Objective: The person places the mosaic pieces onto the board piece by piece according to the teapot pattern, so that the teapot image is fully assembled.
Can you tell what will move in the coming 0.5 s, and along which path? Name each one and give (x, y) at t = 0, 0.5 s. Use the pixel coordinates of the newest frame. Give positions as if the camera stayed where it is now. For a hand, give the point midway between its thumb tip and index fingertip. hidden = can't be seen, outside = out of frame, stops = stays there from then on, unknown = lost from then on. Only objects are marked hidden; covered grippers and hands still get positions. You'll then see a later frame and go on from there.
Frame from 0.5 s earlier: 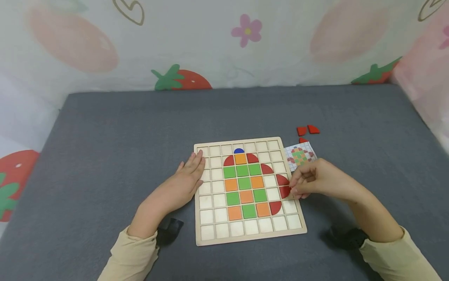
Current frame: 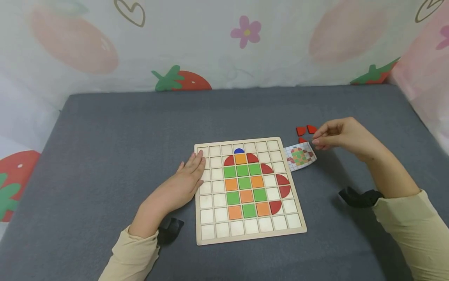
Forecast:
right hand: (304, 142) (306, 130)

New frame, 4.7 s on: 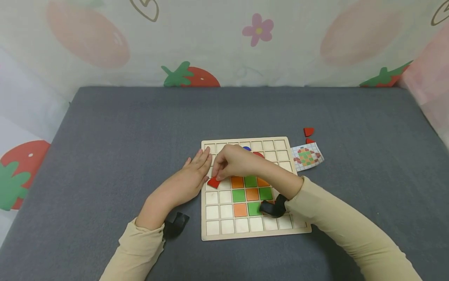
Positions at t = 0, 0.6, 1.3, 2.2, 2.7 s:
right hand: (215, 176) (216, 176) (213, 176) (216, 174) (246, 158)

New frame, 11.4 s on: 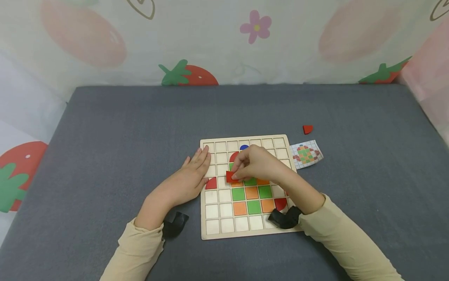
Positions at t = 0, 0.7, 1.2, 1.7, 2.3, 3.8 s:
red quarter-circle mosaic piece: (232, 177) (225, 181) stops
right hand: (230, 174) (223, 178) (223, 180) (222, 179) (222, 179) (294, 135)

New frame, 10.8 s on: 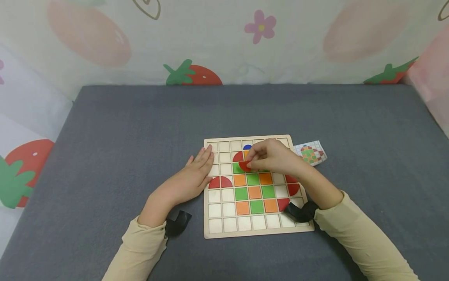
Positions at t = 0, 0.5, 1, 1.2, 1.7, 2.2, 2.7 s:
red quarter-circle mosaic piece: (245, 166) (238, 179) (233, 188) (231, 191) (228, 194) (228, 195) hidden
right hand: (244, 164) (237, 174) (233, 183) (231, 185) stops

